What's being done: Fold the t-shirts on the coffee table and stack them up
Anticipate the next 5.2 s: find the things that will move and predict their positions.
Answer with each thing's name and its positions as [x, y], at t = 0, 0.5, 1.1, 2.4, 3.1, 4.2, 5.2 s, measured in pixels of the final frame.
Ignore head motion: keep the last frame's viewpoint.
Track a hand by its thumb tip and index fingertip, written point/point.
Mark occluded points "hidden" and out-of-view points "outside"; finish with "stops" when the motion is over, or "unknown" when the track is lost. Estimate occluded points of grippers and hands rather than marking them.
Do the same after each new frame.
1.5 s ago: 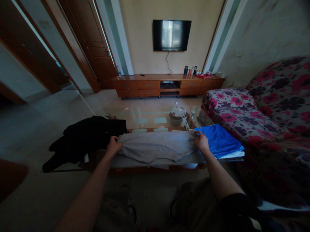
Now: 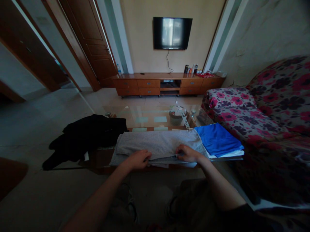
left hand: [146, 161]/[148, 161] [143, 145]/[144, 144] [136, 139]/[136, 133] [140, 137]/[136, 131] [133, 137]/[131, 131] [153, 152]/[152, 141] [130, 140]/[128, 134]
right hand: [179, 158]/[177, 156] [190, 134]/[190, 130] [195, 129]/[196, 130] [179, 135]/[183, 130] [184, 132]/[189, 128] [167, 148]/[168, 139] [186, 135]/[192, 130]

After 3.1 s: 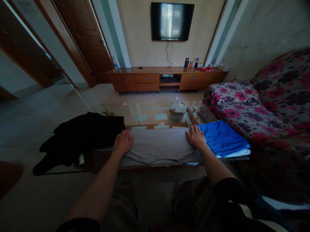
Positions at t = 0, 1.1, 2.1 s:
left hand: [132, 137]/[129, 130] [154, 153]/[153, 142] [129, 140]/[127, 133]
right hand: [187, 131]/[192, 126] [169, 149]/[170, 139] [189, 134]/[195, 128]

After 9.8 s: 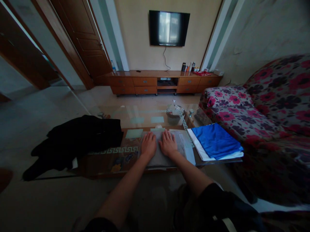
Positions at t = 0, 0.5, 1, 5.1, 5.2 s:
grey t-shirt: [161, 149] [162, 149] [159, 148] [212, 141] [212, 140]
left hand: [155, 142]/[156, 136] [152, 146]/[149, 138] [162, 153]/[156, 142] [145, 176]/[143, 173] [143, 173]/[142, 170]
right hand: [161, 141]/[163, 133] [171, 137]/[175, 130] [168, 138]/[171, 131] [222, 149]/[224, 144] [221, 149]/[225, 143]

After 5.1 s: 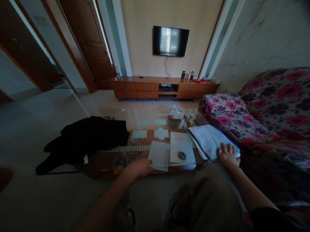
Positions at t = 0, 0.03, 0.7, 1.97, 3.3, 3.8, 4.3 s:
black t-shirt with white neck label: [82, 135] [82, 135] [82, 135] [88, 133] hidden [177, 151] [162, 143]
left hand: [153, 169]/[151, 168] [151, 167]/[149, 166] [110, 141]/[104, 136] [98, 136]/[98, 133] [156, 146]/[156, 137] [168, 148]/[167, 142] [150, 133]/[155, 132]
right hand: [220, 149]/[222, 144] [220, 148]/[223, 144] [176, 141]/[180, 132] [174, 145]/[175, 137] unknown

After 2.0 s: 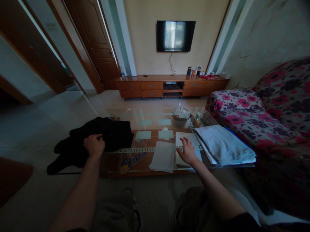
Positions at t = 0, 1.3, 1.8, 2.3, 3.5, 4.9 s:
black t-shirt with white neck label: [91, 136] hidden [181, 160] [165, 150] [169, 167] [177, 169]
left hand: [102, 139]/[102, 135] [159, 151]/[159, 140] [172, 154]/[171, 146] [152, 137]/[158, 136] [169, 165]/[175, 140] [164, 154]/[175, 148]

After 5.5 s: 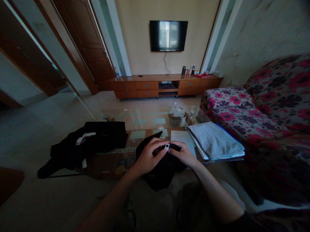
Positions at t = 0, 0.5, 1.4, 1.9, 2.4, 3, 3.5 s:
left hand: [166, 150]/[170, 142] [165, 150]/[166, 150] [165, 151]/[166, 147] [163, 145]/[166, 143] [160, 143]/[165, 142] [154, 148]/[158, 148] [149, 142]/[149, 142]
right hand: [168, 150]/[166, 148] [170, 146]/[168, 145] [170, 148]/[166, 147] [172, 145]/[167, 145] [172, 146]/[166, 147] [172, 149]/[169, 148] [175, 145]/[173, 144]

